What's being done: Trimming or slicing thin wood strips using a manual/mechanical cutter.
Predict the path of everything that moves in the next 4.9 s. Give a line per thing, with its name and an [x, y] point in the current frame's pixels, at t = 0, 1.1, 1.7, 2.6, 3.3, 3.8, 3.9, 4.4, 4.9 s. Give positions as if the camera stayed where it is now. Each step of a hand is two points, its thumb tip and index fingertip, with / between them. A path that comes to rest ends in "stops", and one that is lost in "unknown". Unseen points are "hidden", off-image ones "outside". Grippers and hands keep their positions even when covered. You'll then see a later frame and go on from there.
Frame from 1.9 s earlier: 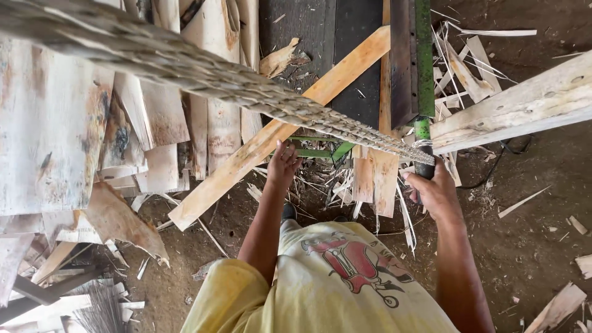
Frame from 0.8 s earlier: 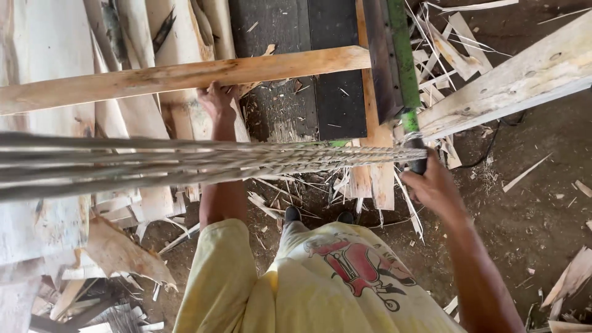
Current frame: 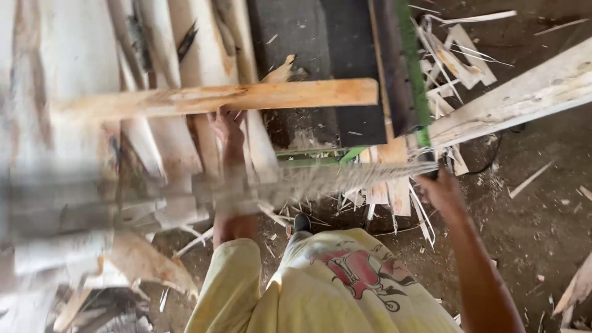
long orange-tan wood strip: [217, 98] [145, 240] hidden hidden hidden hidden hidden hidden hidden
green cutter blade lever with black handle: [413, 79] hidden hidden [397, 79] stops
short pale wood slat: hidden hidden hidden hidden [338, 160] [345, 159] [348, 159] [357, 170] [415, 107]
left hand: [222, 107]/[214, 102] [171, 255]/[163, 250] outside [314, 201]/[315, 195] [319, 192]/[319, 190] [316, 201]/[318, 203] [314, 200]/[316, 203] [326, 190]/[326, 188] [338, 122]/[335, 117]
right hand: [415, 175]/[423, 169] [305, 228]/[302, 215] [209, 316]/[203, 304] [356, 185]/[378, 177] [353, 171]/[363, 164] [343, 144]/[332, 144] [349, 145]/[357, 139] [371, 166]/[375, 161] [448, 133]/[447, 128]

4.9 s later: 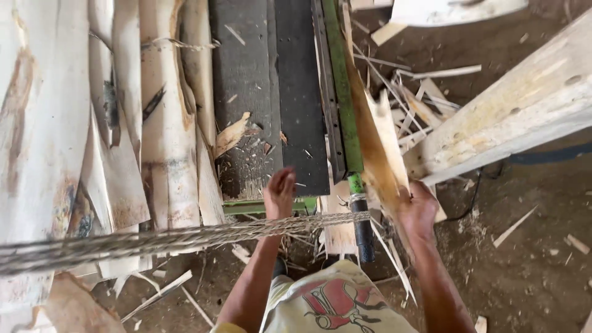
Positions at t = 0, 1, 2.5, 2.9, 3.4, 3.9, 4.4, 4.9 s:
short pale wood slat: [385, 157] [378, 178] [230, 159] stops
long wood strip with tapered end: hidden hidden [337, 132] [345, 95] [393, 102] [306, 75] [282, 109] [306, 137]
left hand: [293, 176]/[293, 170] [309, 205]/[310, 199] [273, 263]/[273, 257] [280, 245]/[281, 242] [288, 185]/[289, 183] [329, 103]/[321, 94] [288, 152]/[289, 145] [311, 207]/[302, 188]
right hand: [402, 188]/[402, 182] [385, 198]/[395, 186] [334, 203]/[331, 205] [350, 171]/[352, 164] [382, 166]/[389, 145] [333, 168]/[336, 149] [378, 201]/[379, 192] [355, 221]/[366, 189]

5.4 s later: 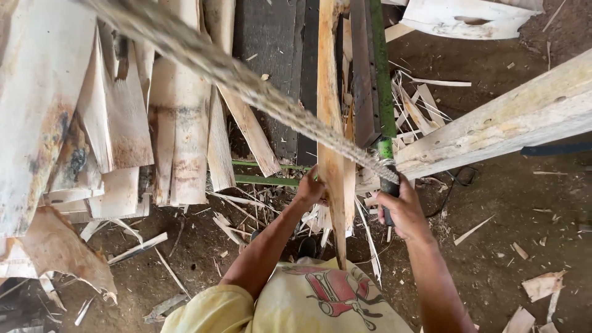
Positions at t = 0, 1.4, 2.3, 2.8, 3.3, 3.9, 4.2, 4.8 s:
green cutter blade lever with black handle: [382, 102] [396, 109] [377, 110] [370, 109] [363, 111] [368, 97] [370, 101] [373, 108]
long wood strip with tapered end: [330, 120] [342, 129] [342, 128] [338, 127] [339, 129] [339, 121] [338, 116] [338, 114]
left hand: [324, 184]/[315, 164] [338, 173]/[333, 156] [330, 165]/[333, 158] [334, 166]/[328, 152] [335, 169]/[331, 157] [331, 153]/[326, 138] [328, 143]/[322, 125] [329, 141]/[330, 121]
right hand: [375, 194]/[380, 173] [373, 198]/[382, 182] [364, 202]/[374, 190] [361, 199]/[371, 187] [358, 200]/[368, 190] [366, 194]/[377, 179] [366, 196]/[378, 179] [363, 199]/[376, 182]

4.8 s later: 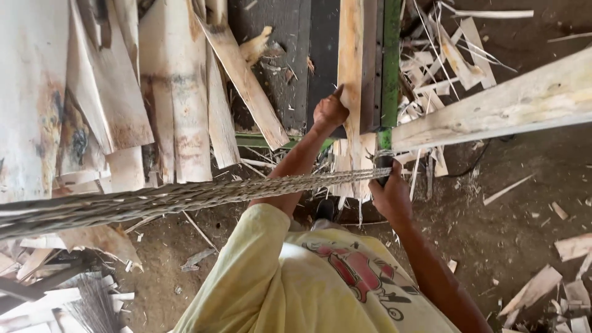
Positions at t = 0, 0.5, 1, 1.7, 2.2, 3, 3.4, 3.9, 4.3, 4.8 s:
green cutter blade lever with black handle: [389, 88] [388, 86] [386, 84] [383, 94] [380, 92] [404, 85] [404, 85] [404, 85] [404, 85] [407, 62]
long wood strip with tapered end: [351, 79] [355, 80] [354, 78] [354, 89] [349, 84] [347, 81] [352, 64] [327, 53] [320, 43] [301, 54]
left hand: [339, 112]/[341, 87] [341, 115]/[343, 89] [342, 115]/[341, 89] [342, 113]/[345, 90] [345, 109]/[343, 98] [339, 118]/[333, 99] [351, 104]/[344, 99] [321, 95]/[320, 95] [308, 93]/[307, 94] [275, 124]/[279, 125]
right hand: [373, 185]/[390, 166] [377, 188]/[394, 170] [379, 186]/[397, 168] [377, 186]/[395, 168] [375, 188]/[394, 171] [349, 174]/[353, 165] [353, 174]/[349, 171] [355, 192]/[357, 188] [370, 184]/[357, 177] [409, 189]/[393, 168]

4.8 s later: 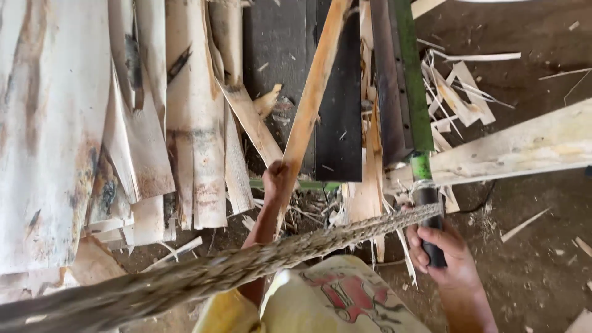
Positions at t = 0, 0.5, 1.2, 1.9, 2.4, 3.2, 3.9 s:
green cutter blade lever with black handle: [414, 116] [405, 116] [389, 156] stops
long wood strip with tapered end: [312, 102] [300, 127] [309, 180] [302, 187] [278, 197] [2, 213] [199, 150]
pointed wood offcut: hidden hidden hidden hidden hidden [210, 108] [230, 119]
left hand: [288, 164]/[292, 166] [234, 254]/[232, 240] [234, 241]/[251, 232] [259, 268]/[263, 268] [242, 264]/[242, 265] [42, 225]/[34, 224] [227, 146]/[218, 142]
right hand: [425, 234]/[407, 211] [405, 227]/[398, 217] [378, 232]/[377, 231] [309, 215]/[310, 211] [285, 229]/[290, 230] [296, 104]/[293, 106] [431, 230]/[420, 205]

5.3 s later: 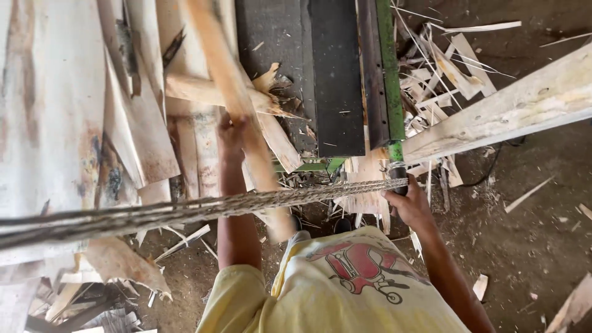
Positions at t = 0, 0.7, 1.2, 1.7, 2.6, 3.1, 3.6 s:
green cutter blade lever with black handle: [392, 93] [395, 101] [394, 100] [392, 106] [399, 96] [387, 40] hidden
long wood strip with tapered end: [239, 111] [226, 129] [216, 133] [197, 100] [205, 120] [217, 162] [201, 184]
left hand: [244, 118]/[238, 114] [226, 146]/[231, 147] [217, 130]/[220, 132] [207, 99]/[198, 98] [205, 122]/[197, 120] [199, 161]/[201, 156] [202, 204]/[193, 196]
right hand: [383, 193]/[395, 182] [388, 191]/[399, 176] [390, 194]/[403, 175] [392, 195]/[402, 173] [399, 179]/[404, 175] [360, 199]/[360, 191] [341, 191]/[335, 186]

